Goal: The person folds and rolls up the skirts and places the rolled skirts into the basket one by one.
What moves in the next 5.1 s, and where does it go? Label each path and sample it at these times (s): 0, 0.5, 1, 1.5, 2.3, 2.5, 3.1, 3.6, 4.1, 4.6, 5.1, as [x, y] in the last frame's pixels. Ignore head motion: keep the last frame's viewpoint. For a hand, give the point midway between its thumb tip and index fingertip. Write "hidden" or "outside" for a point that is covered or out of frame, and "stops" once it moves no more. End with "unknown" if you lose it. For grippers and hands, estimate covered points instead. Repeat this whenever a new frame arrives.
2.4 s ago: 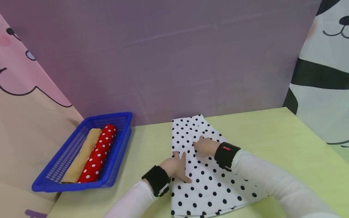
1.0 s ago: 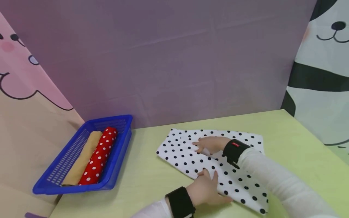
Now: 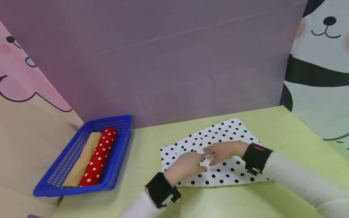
left hand: [207, 167] [183, 161] [184, 172] [195, 189] [193, 172] [189, 171] [187, 167] [190, 153] [203, 175] [206, 207] [211, 204]
right hand: [207, 161] [230, 167] [228, 156] [219, 145] [222, 144] [228, 157] [227, 147] [228, 149] [224, 183] [237, 195] [236, 197]

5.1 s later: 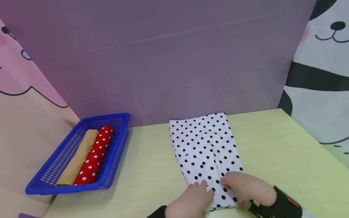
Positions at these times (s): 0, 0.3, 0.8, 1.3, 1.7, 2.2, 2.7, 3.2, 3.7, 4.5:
left hand: [209, 206] [212, 208] [209, 203] [207, 192] [205, 191] [201, 192] [200, 186] [199, 185] [215, 184] [215, 185]
right hand: [235, 199] [235, 198] [236, 198] [232, 201] [233, 194] [235, 189] [231, 180] [235, 180] [234, 179] [232, 177]

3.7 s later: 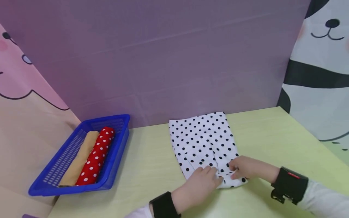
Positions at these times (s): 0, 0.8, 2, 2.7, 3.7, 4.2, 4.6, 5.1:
white skirt with black polka dots: [206, 152] [206, 151] [205, 148] [207, 147] [204, 146] [204, 145] [205, 145] [204, 148]
left hand: [215, 181] [215, 183] [215, 172] [216, 166] [218, 159] [217, 157] [213, 163] [213, 167]
right hand: [234, 177] [231, 175] [225, 171] [226, 167] [221, 162] [222, 162] [223, 164] [223, 171]

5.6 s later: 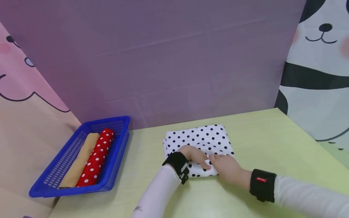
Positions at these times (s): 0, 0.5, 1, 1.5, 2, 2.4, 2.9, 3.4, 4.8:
white skirt with black polka dots: [199, 153] [198, 152] [197, 151] [201, 150] [204, 153] [203, 155] [200, 156] [196, 157] [198, 160]
left hand: [211, 164] [210, 162] [208, 169] [203, 164] [203, 155] [202, 163] [202, 170] [201, 168] [199, 167]
right hand: [218, 165] [214, 160] [213, 164] [215, 165] [217, 168] [215, 171] [218, 169] [208, 156] [212, 168]

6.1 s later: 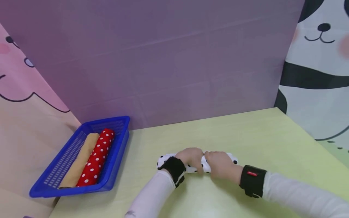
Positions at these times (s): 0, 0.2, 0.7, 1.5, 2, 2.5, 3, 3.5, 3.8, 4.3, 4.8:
white skirt with black polka dots: [198, 163] [198, 164] [197, 163] [196, 161] [198, 159] [196, 158] [198, 172] [201, 174] [199, 175] [194, 175] hidden
left hand: [200, 168] [200, 169] [201, 169] [201, 161] [203, 161] [201, 161] [198, 165] [210, 162] [208, 162] [203, 162] unknown
right hand: [211, 165] [210, 162] [208, 158] [211, 164] [210, 162] [209, 157] [207, 158] [201, 158] [199, 158] [196, 156] unknown

